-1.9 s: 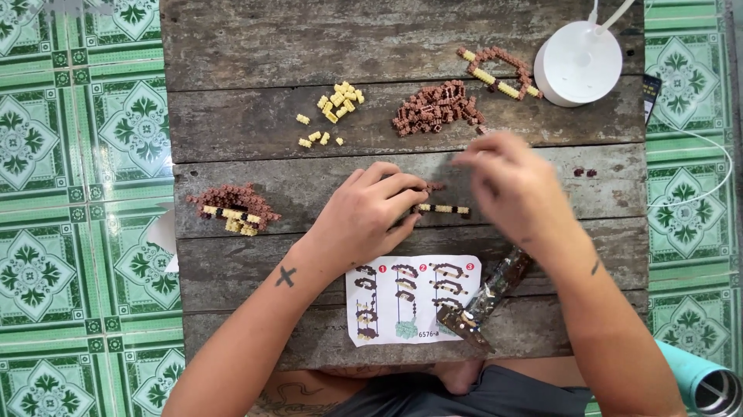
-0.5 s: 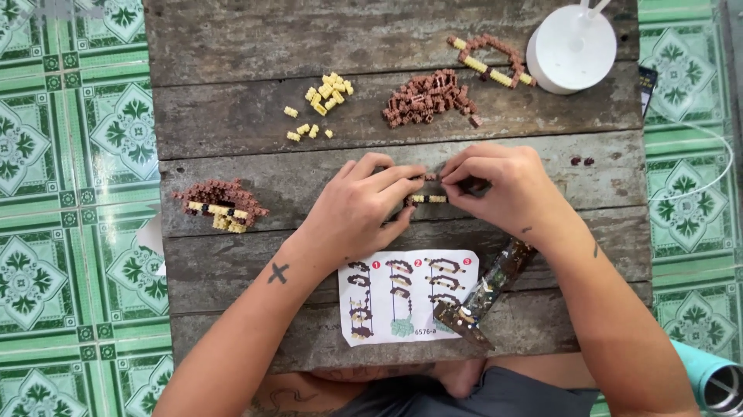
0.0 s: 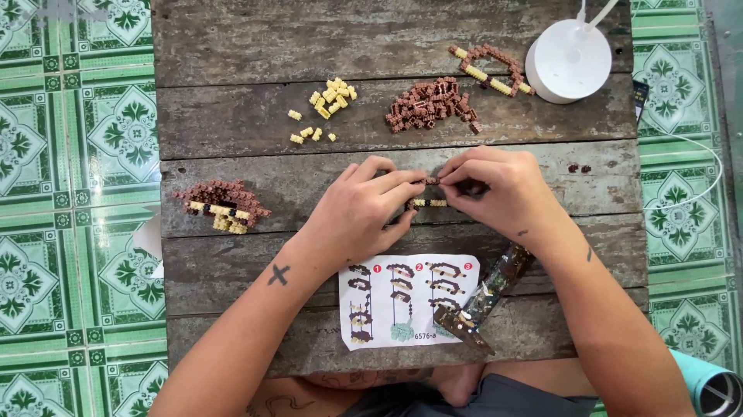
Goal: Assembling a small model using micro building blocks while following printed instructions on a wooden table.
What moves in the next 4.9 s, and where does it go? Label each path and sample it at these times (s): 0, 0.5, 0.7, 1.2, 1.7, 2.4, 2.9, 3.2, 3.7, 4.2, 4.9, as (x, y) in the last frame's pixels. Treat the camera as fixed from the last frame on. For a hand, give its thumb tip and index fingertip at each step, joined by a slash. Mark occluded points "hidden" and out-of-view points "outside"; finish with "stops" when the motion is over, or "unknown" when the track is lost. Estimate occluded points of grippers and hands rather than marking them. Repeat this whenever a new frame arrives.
small brown brick: (475, 127) (475, 127) (475, 127) (475, 127) (475, 127) (473, 127) (454, 154) (453, 162) (429, 179) (427, 179) (433, 180)
left hand: (410, 209)/(415, 195) (411, 209)/(417, 194) (411, 209)/(417, 194) (412, 210)/(417, 194) (409, 211)/(417, 195) (409, 209)/(427, 182) (402, 212)/(429, 183) (403, 210)/(425, 184) (403, 210)/(422, 159) (404, 210)/(423, 135) (416, 215)/(432, 147)
right hand: (444, 182)/(448, 184) (447, 183)/(451, 183) (447, 183)/(450, 184) (446, 184)/(448, 183) (442, 182)/(447, 188) (478, 132)/(481, 126) (466, 162)/(460, 160) (466, 168)/(459, 165) (447, 177)/(447, 179) (447, 183)/(447, 183) (476, 128)/(475, 110)

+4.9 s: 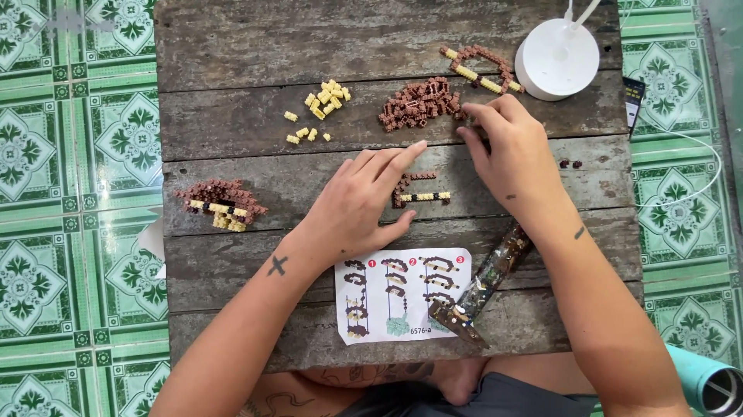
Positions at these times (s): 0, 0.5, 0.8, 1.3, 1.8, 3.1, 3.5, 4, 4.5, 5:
brown and yellow block frame assembly: (419, 188) (419, 188) (411, 178) (402, 184) (404, 184) (397, 194) (386, 201) (396, 201) stops
small brown brick: (460, 115) (452, 145) (434, 161) (423, 174) (424, 175) hidden hidden hidden hidden hidden
small brown brick: hidden hidden hidden hidden hidden hidden hidden (448, 175) (443, 183) (418, 190)
left hand: (410, 211)/(424, 143) (410, 203)/(415, 171) (407, 191)/(409, 163) (403, 180)/(403, 173) (406, 181)/(405, 177) (396, 184)/(402, 177) (356, 156)/(383, 158) (391, 212)/(412, 185) (393, 210)/(407, 189) (396, 209)/(403, 186)
right hand: (469, 126)/(466, 108) (458, 145)/(457, 141) (443, 160)/(434, 152) (433, 179)/(427, 167) (431, 179)/(427, 166) (435, 141)/(429, 133) (413, 112)/(410, 103) (460, 178)/(450, 169) (450, 185)/(445, 184) (427, 193)/(423, 193)

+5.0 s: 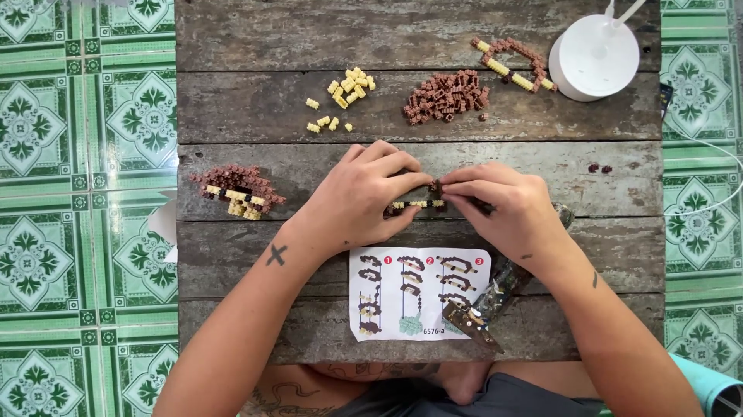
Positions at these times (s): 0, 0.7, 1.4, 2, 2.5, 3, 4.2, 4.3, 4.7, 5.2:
small brown brick: hidden hidden hidden hidden hidden (413, 119) (426, 163) (426, 163) (425, 162) hidden
small brown brick: hidden hidden hidden hidden hidden (430, 129) (432, 164) (431, 163) (430, 164) hidden
left hand: (415, 208)/(423, 184) (415, 207)/(423, 184) (411, 208)/(419, 187) (381, 130)/(405, 105) (392, 124)/(399, 126) (407, 129)/(406, 125) (416, 166)/(426, 160) stops
right hand: (448, 192)/(444, 192) (446, 192)/(444, 191) (446, 200)/(442, 195) (423, 124)/(424, 121) (433, 138)/(439, 141) (450, 137)/(443, 134) (440, 164)/(438, 163) (439, 164)/(438, 163) (437, 166)/(440, 165) (438, 169)/(444, 170)

